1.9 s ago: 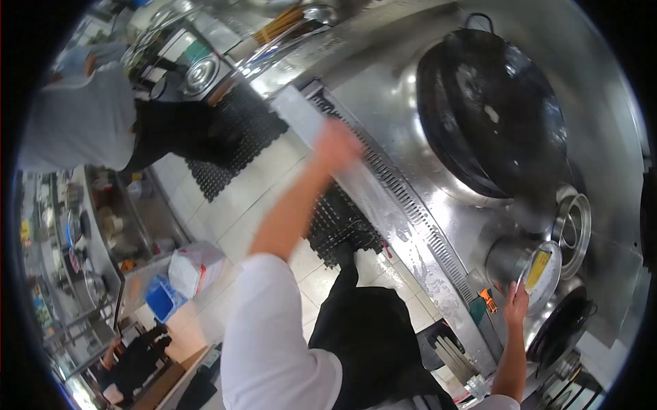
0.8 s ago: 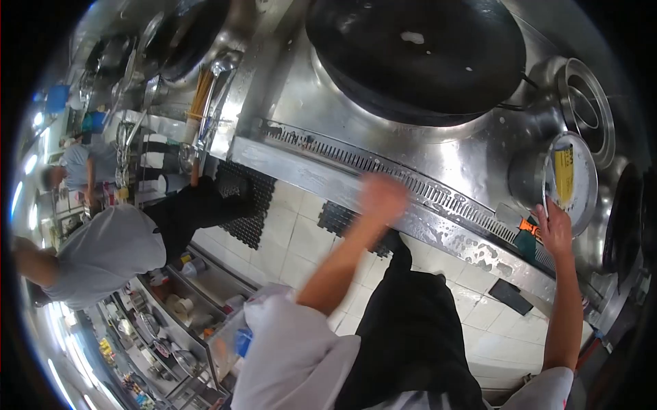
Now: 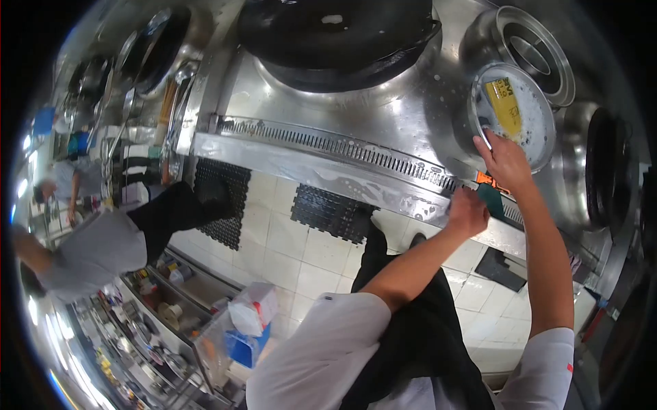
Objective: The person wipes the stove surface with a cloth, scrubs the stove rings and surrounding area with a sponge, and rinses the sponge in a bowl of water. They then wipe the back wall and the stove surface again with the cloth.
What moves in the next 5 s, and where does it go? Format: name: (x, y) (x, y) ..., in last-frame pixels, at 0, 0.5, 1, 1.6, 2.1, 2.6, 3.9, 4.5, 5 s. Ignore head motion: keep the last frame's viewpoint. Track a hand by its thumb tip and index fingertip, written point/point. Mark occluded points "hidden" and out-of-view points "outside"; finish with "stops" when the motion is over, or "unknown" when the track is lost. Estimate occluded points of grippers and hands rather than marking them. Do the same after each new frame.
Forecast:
blue-green scouring sponge: (471, 208) (363, 173) (339, 197) (421, 216) (246, 172) (201, 154) (394, 206) (531, 238) (332, 156)
steel pot of soapy water: (507, 117) (508, 125) (509, 130) (506, 131) (500, 123) (503, 118) (510, 116) stops
left hand: (479, 209)/(476, 207) (378, 178)/(368, 162) (342, 190)/(335, 198) (419, 205)/(406, 217) (263, 163)/(242, 167) (202, 147)/(197, 161) (391, 221)/(410, 201) (534, 250)/(537, 234) (348, 152)/(328, 145)
right hand: (479, 137)/(487, 134) (476, 138)/(484, 134) (472, 141)/(479, 129) (471, 142)/(476, 130) (474, 136)/(485, 138) (483, 134)/(493, 135) (542, 220)/(537, 199) (501, 322)/(493, 318) (485, 312)/(476, 306)

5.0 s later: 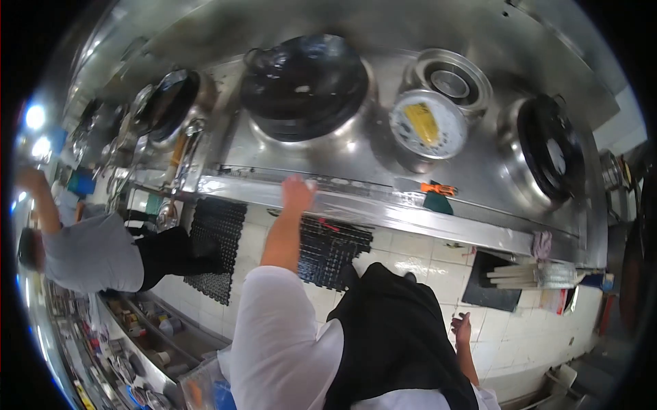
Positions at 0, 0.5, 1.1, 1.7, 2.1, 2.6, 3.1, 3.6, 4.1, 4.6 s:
blue-green scouring sponge: (305, 187) (421, 126) (417, 114) (256, 128) (247, 114) (251, 124) (266, 71) (252, 84) (284, 165) (312, 161)
steel pot of soapy water: (427, 127) (427, 127) (427, 122) (420, 126) (421, 126) (422, 125) (437, 129) (444, 131) (415, 114) (406, 144)
left hand: (316, 182)/(302, 179) (430, 132)/(429, 119) (417, 111)/(415, 109) (269, 129)/(257, 125) (249, 117)/(243, 111) (252, 126)/(244, 123) (265, 72)/(268, 70) (247, 80)/(256, 92) (276, 155)/(286, 157) (306, 147)/(320, 150)
right hand: (468, 310)/(458, 310) (472, 227)/(473, 221) (428, 122)/(430, 122) (405, 125)/(416, 133) (406, 126)/(419, 132) (406, 125)/(417, 134) (422, 134)/(432, 143) (428, 135)/(438, 143) (391, 120)/(403, 130) (395, 146)/(400, 151)

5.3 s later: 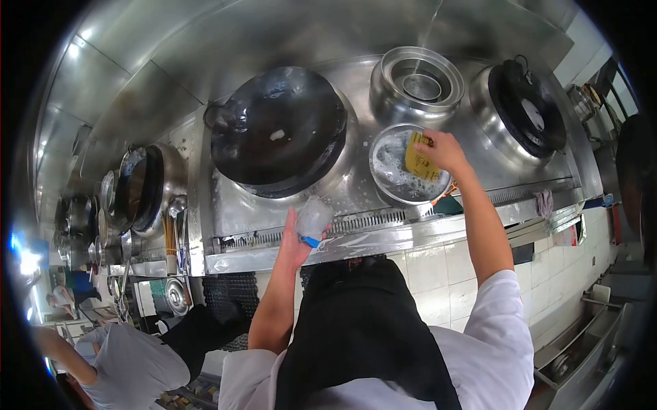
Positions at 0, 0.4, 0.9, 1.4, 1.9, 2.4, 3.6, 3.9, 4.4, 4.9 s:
blue-green scouring sponge: (313, 220) (328, 199) (323, 202) (405, 152) (400, 138) (238, 208) (232, 118) (230, 116) (232, 99) (258, 81)
yellow sandpaper sheet: (421, 157) (403, 146) (350, 192) (412, 162) (410, 138) (240, 201) hidden hidden hidden hidden
steel pot of soapy water: (410, 166) (410, 166) (410, 166) (410, 166) (406, 165) (392, 171) (399, 155) (397, 153) (392, 152) (409, 160)
left hand: (301, 211)/(316, 206) (317, 194)/(330, 184) (317, 200)/(312, 189) (403, 165)/(399, 148) (395, 152)/(390, 144) (237, 205)/(236, 204) (226, 125)/(229, 115) (226, 126)/(227, 113) (229, 107)/(230, 95) (248, 88)/(256, 79)
right hand: (419, 147)/(423, 139) (418, 140)/(420, 133) (350, 196)/(352, 179) (446, 152)/(411, 148) (403, 175)/(408, 175) (360, 174)/(373, 164) (381, 163)/(393, 172) (378, 164)/(390, 175) (374, 160)/(385, 171) (388, 170)/(400, 179)

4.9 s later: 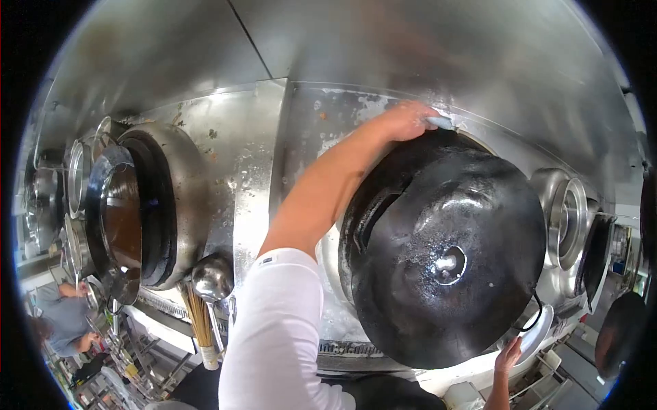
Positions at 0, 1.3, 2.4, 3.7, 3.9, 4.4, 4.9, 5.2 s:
blue-green scouring sponge: (439, 122) (337, 225) (318, 241) (315, 244) (337, 180) (323, 288) (341, 324) (333, 287)
yellow sandpaper sheet: hidden (350, 210) (331, 224) (323, 222) (351, 164) (320, 267) (338, 311) (333, 275)
steel pot of soapy water: (531, 334) (528, 336) (530, 334) (529, 332) (524, 336) (521, 334) (515, 353) (512, 353)
left hand: (411, 119)/(434, 110) (326, 239)/(341, 210) (321, 233)/(325, 217) (320, 239)/(317, 220) (344, 183)/(343, 162) (329, 289)/(321, 271) (347, 327)/(338, 310) (341, 302)/(327, 285)

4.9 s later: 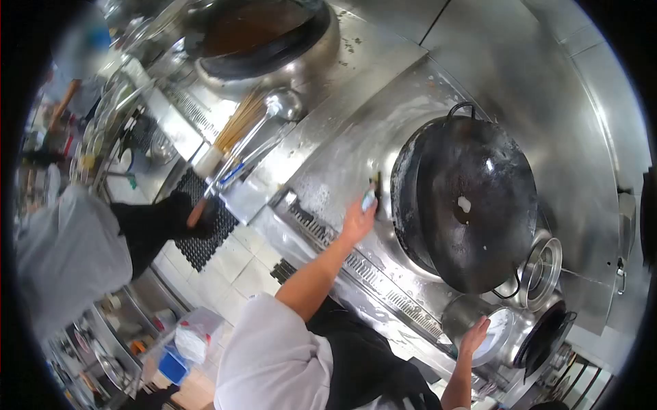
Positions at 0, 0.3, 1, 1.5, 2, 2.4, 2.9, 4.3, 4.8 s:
blue-green scouring sponge: (369, 200) (397, 154) (389, 211) (371, 226) (378, 211) (393, 214) (382, 244) (407, 264) (423, 275)
yellow sandpaper sheet: (376, 184) (407, 141) (394, 190) (371, 211) (375, 195) (394, 195) (377, 231) (423, 281) (435, 288)
left hand: (376, 200)/(372, 188) (390, 173)/(392, 152) (388, 221)/(391, 196) (376, 223)/(369, 210) (389, 225)/(378, 210) (394, 236)/(389, 213) (390, 249)/(377, 232) (409, 273)/(424, 276) (427, 290)/(436, 287)
right hand: (484, 315)/(480, 320) (476, 318)/(480, 317) (476, 317)/(479, 317) (474, 317)/(479, 318) (470, 325)/(475, 322) (462, 342)/(465, 343) (462, 342)/(464, 342) (470, 338)/(472, 339) (471, 340)/(472, 342)

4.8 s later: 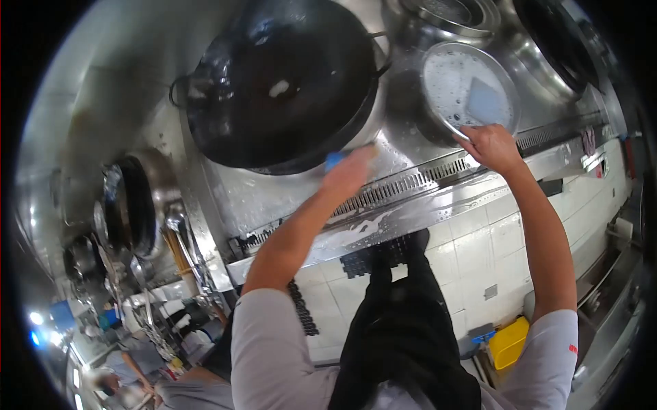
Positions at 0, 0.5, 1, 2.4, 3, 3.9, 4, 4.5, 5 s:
blue-green scouring sponge: (341, 160) (492, 87) (484, 61) (503, 66) (502, 55) (423, 10) (403, 41) (384, 57) (379, 111)
yellow sandpaper sheet: (370, 150) (500, 74) hidden (510, 50) (508, 53) (442, 60) (435, 61) (404, 69) (396, 125)
steel pot of soapy water: (467, 93) (473, 79) (487, 62) (491, 62) (491, 62) (496, 70) (500, 72) (517, 75) (519, 76)
left hand: (364, 162)/(370, 148) (475, 91)/(491, 72) (492, 73)/(469, 61) (499, 42)/(486, 41) (504, 47)/(484, 47) (428, 15)/(421, 6) (406, 47)/(405, 39) (395, 79)/(399, 66) (395, 125)/(393, 117)
right hand: (460, 135)/(469, 133) (487, 124)/(496, 118) (528, 101)/(524, 86) (503, 43)/(495, 43) (528, 45)/(493, 46) (528, 70)/(528, 57) (531, 71)/(530, 58) (521, 42)/(522, 35) (515, 37)/(515, 28)

